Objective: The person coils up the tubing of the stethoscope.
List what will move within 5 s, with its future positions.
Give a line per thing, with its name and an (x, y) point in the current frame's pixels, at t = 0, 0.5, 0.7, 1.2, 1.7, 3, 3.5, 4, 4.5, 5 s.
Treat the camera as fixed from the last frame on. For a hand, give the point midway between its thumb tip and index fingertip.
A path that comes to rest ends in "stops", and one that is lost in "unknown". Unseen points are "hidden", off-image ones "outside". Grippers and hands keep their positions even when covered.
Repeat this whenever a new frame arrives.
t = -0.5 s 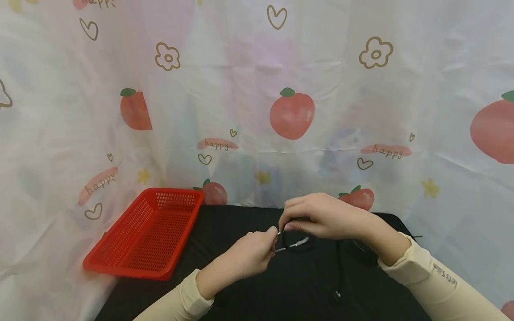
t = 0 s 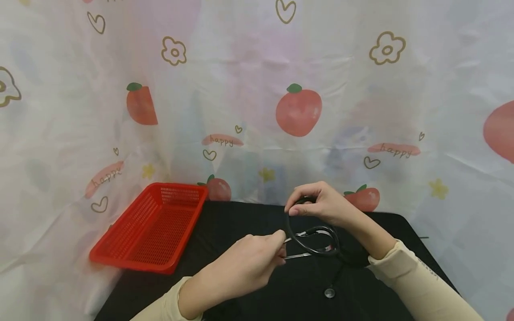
black stethoscope: (320, 241) (308, 229) (301, 222) (267, 200) (268, 205) (294, 228) (270, 208) (282, 220) (314, 264) (299, 234)
left hand: (293, 258) (289, 256) (285, 254) (264, 240) (262, 238) (276, 260) (260, 239) (271, 244) (290, 282) (283, 259)
right hand: (297, 212) (296, 218) (301, 223) (303, 238) (311, 246) (303, 224) (312, 235) (311, 264) (315, 241) (311, 232)

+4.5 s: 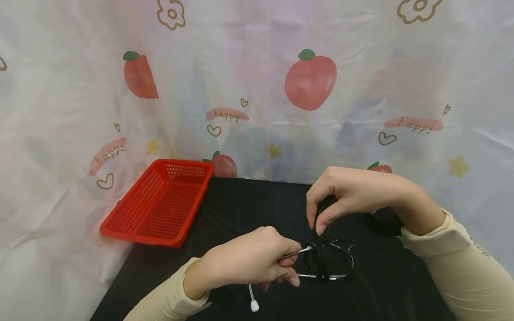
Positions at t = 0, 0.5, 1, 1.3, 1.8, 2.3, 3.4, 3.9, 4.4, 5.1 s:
black stethoscope: (325, 260) (309, 225) (265, 187) (270, 193) (290, 215) (338, 263) (298, 222) (306, 228) (304, 231) (307, 236)
left hand: (297, 270) (290, 247) (265, 214) (266, 216) (286, 234) (319, 274) (298, 241) (302, 245) (297, 247) (305, 253)
right hand: (326, 231) (321, 218) (331, 242) (342, 246) (343, 264) (330, 223) (320, 236) (333, 235) (331, 232) (334, 230)

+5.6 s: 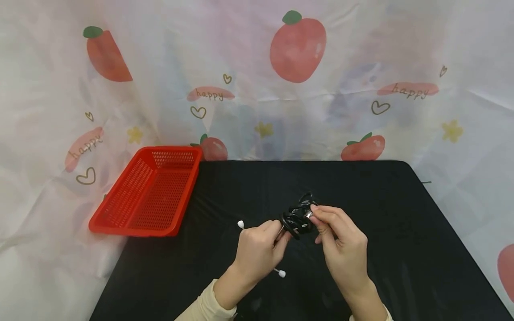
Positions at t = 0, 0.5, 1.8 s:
black stethoscope: (296, 220) (301, 225) (280, 212)
left hand: (295, 235) (297, 238) (286, 228)
right hand: (319, 216) (326, 218) (311, 206)

